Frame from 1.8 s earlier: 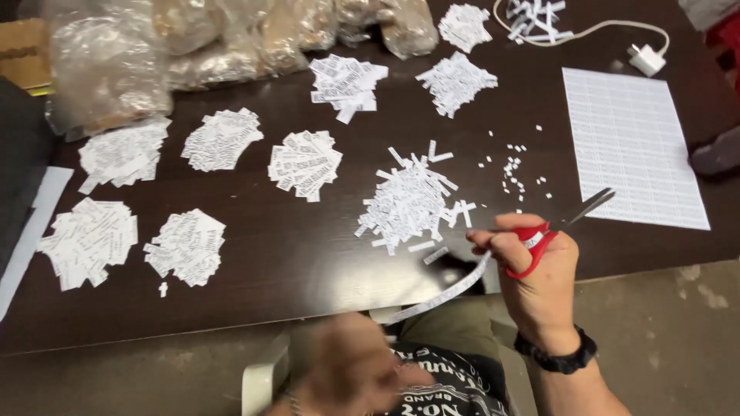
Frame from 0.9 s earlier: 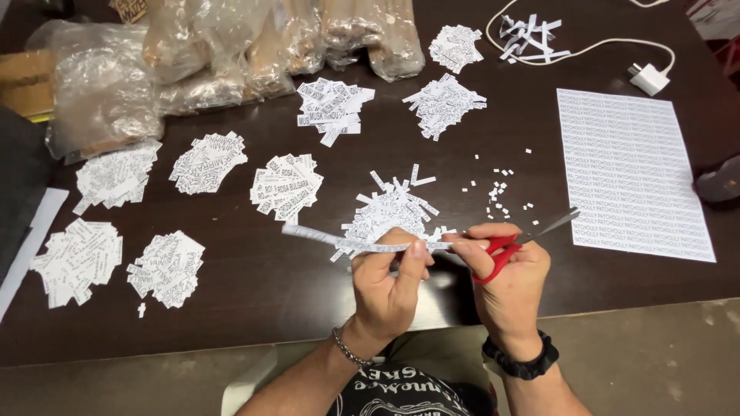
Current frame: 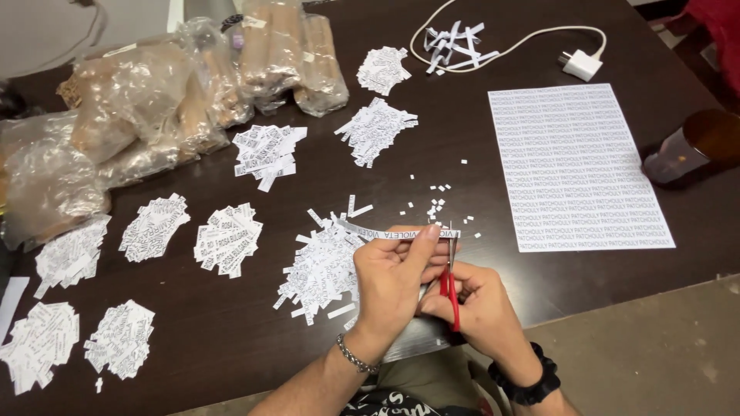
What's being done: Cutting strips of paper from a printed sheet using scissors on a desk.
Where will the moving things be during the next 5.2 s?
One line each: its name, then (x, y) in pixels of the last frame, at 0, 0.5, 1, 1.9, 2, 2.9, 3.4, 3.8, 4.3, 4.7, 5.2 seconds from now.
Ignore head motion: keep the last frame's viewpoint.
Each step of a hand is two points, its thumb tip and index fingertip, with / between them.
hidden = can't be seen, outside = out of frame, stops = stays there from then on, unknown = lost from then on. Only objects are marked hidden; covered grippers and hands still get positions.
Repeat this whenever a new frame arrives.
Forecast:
red-handled scissors: (451, 280) (514, 254) (469, 260) (367, 282) (375, 268) (338, 306) (377, 270) (329, 326) (322, 322) (373, 283) (352, 304)
paper strip printed VIOLETA: (399, 235) (402, 239) (347, 233) (251, 292) (267, 296) (261, 297) (262, 309) (271, 295) (278, 304) (291, 306) (273, 292)
left hand: (437, 230)/(445, 238) (442, 235)/(451, 230) (368, 234)/(374, 235) (287, 283)/(302, 278) (297, 295)/(310, 286) (292, 284)/(312, 291) (291, 298)/(299, 284) (284, 288)/(304, 290) (292, 296)/(314, 303) (295, 304)/(309, 294) (273, 288)/(284, 288)
right hand: (419, 302)/(419, 288) (472, 258)/(469, 246) (439, 263)/(435, 262) (329, 297)/(333, 286) (331, 287)/(342, 261) (315, 334)/(315, 336) (337, 286)/(348, 265) (303, 363)/(304, 345) (294, 360)/(300, 341) (330, 302)/(338, 282) (327, 336)/(322, 321)

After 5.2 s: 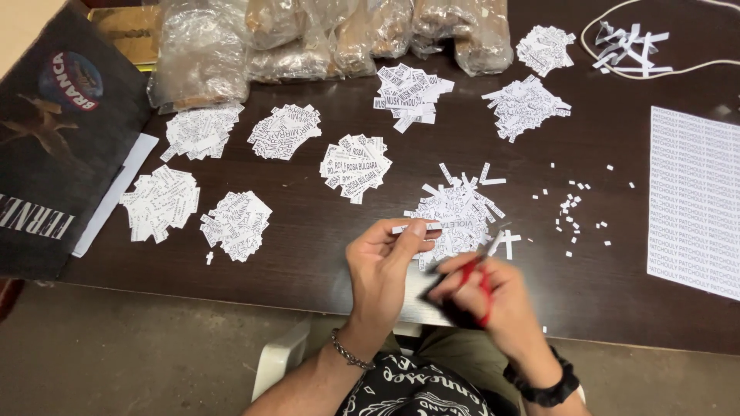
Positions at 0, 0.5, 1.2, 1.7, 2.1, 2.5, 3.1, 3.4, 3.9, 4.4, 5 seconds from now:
red-handled scissors: (481, 266) (456, 273) (612, 279) (630, 264) (630, 265) (627, 267) (669, 275) (717, 288) outside outside (735, 294)
paper strip printed VIOLETA: (416, 228) (433, 238) (590, 205) (663, 226) (671, 227) (664, 228) (605, 214) hidden hidden hidden hidden
pile of cut VIOLETA labels: (456, 214) (456, 214) (456, 214) (456, 214) (456, 214) (456, 214) (456, 214) (456, 214) (432, 216) stops
tiny white paper scraps: (570, 207) (570, 207) (570, 207) (570, 207) (570, 207) (570, 207) (570, 207) (570, 207) (570, 207) (570, 207) (591, 223)
left hand: (421, 224)/(424, 228) (441, 235)/(445, 242) (589, 208)/(590, 214) (658, 229)/(654, 235) (668, 233)/(662, 238) (659, 233)/(653, 236) (602, 218)/(596, 224) (485, 214)/(472, 165) (465, 266)/(506, 267) outside/(557, 327) (638, 235)/(589, 148)
right hand: (449, 287)/(440, 272) (424, 291)/(422, 295) (580, 299)/(564, 283) (598, 281)/(598, 266) (597, 281)/(596, 267) (592, 282)/(593, 269) (633, 288)/(615, 261) (695, 302)/(644, 276) (730, 296)/(671, 273) (723, 300)/(671, 271) (710, 299)/(649, 284)

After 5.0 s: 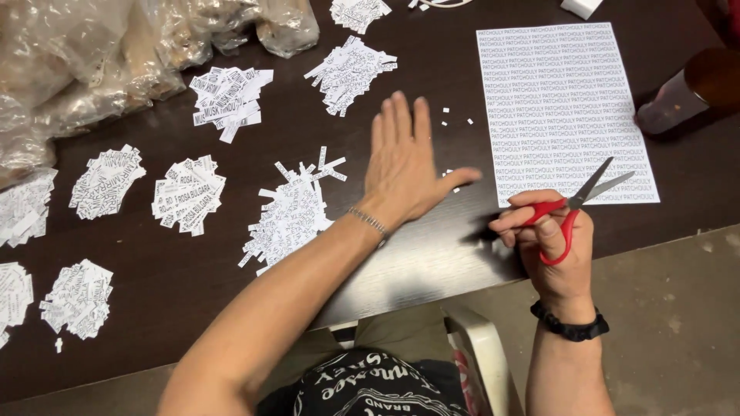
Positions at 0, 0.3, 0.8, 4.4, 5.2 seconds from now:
red-handled scissors: (570, 205) (575, 212) (585, 248) hidden hidden
paper sheet printed PATCHOULY: (562, 113) (562, 113) (553, 142) (621, 294) (640, 318)
pile of cut VIOLETA labels: (289, 217) (289, 217) (289, 217) (291, 217) (498, 64)
tiny white paper scraps: (447, 171) (493, 186) hidden (583, 163) (583, 163)
left hand: (484, 171)/(418, 98) (490, 161)/(495, 140) (456, 193)/(469, 163) (316, 291)/(273, 201) (533, 74)/(528, 47)
right hand: (544, 219)/(507, 216) (548, 230)/(523, 207) (515, 263)/(546, 201) (534, 384)/(526, 388) (540, 358)/(532, 360)

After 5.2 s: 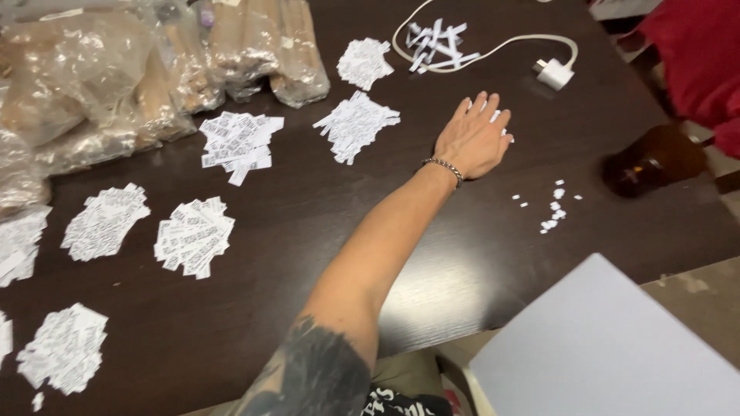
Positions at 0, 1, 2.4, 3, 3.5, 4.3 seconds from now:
red-handled scissors: hidden outside (367, 411) (362, 402) (361, 393) (363, 393)
paper sheet printed PATCHOULY: (613, 358) (411, 365) (184, 301) (183, 316) (179, 316) (184, 302)
pile of cut VIOLETA labels: (483, 127) (437, 196) stops
left hand: (512, 136)/(507, 112) outside/(350, 392) (265, 388)/(283, 413) (267, 392)/outside (262, 396)/(279, 413) (238, 410)/(210, 391)
right hand: (526, 400)/(518, 403) outside outside/(331, 412) outside/(328, 406) outside/(327, 409) (327, 412)/(331, 403)

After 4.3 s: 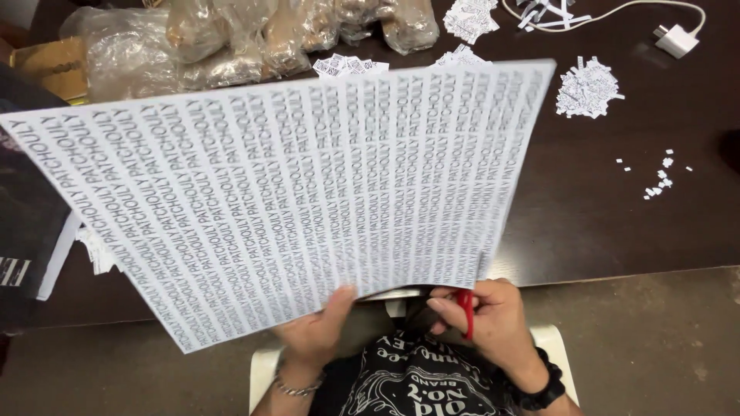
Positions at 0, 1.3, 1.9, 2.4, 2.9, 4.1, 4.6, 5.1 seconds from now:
red-handled scissors: (467, 294) (487, 271) (485, 271) (485, 273) (485, 275) (485, 262) (487, 226) (451, 296)
paper sheet printed PATCHOULY: (303, 196) (344, 182) (340, 193) (342, 207) (345, 224) (346, 248) (344, 250) (290, 162)
left hand: (342, 298)/(319, 278) (267, 218)/(260, 225) (260, 222)/(254, 201) (258, 231)/(254, 211) (259, 240)/(254, 213) (265, 260)/(261, 227) (268, 255)/(267, 231) (220, 217)/(202, 193)
right hand: (431, 305)/(433, 300) (446, 285)/(450, 296) (444, 289)/(439, 288) (436, 292)/(434, 276) (436, 286)/(432, 262) (432, 260)/(442, 245) (442, 225)/(445, 222) (424, 329)/(421, 312)

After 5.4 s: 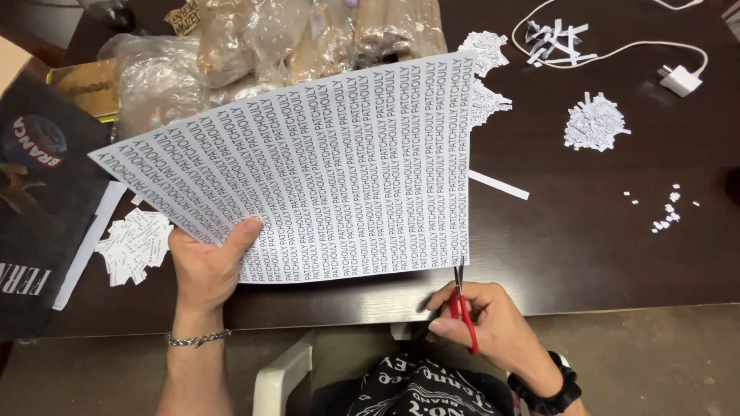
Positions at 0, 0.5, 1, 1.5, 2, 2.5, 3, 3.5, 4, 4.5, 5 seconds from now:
red-handled scissors: (459, 298) (458, 288) (467, 290) (469, 291) (468, 290) (474, 291) (476, 298) (476, 289) (477, 286) (480, 284) (484, 280)
paper sheet printed PATCHOULY: (324, 179) (322, 182) (333, 199) (336, 206) (334, 208) (339, 220) (342, 233) (344, 242) (344, 253) (348, 262) (353, 268)
left hand: (257, 220)/(237, 191) (255, 221)/(237, 198) (266, 232)/(246, 197) (269, 235)/(249, 201) (269, 235)/(257, 206) (274, 245)/(269, 223) (276, 252)/(268, 224) (272, 262)/(263, 226) (275, 268)/(267, 231) (279, 274)/(272, 236) (283, 277)/(281, 246)
right hand: (427, 324)/(429, 317) (427, 313)/(429, 311) (430, 311)/(429, 315) (431, 308)/(433, 314) (428, 307)/(438, 323) (433, 310)/(435, 312) (431, 293)/(429, 280) (431, 290)/(468, 301) (440, 281)/(458, 287) (438, 276)/(447, 264) (434, 267)/(445, 254)

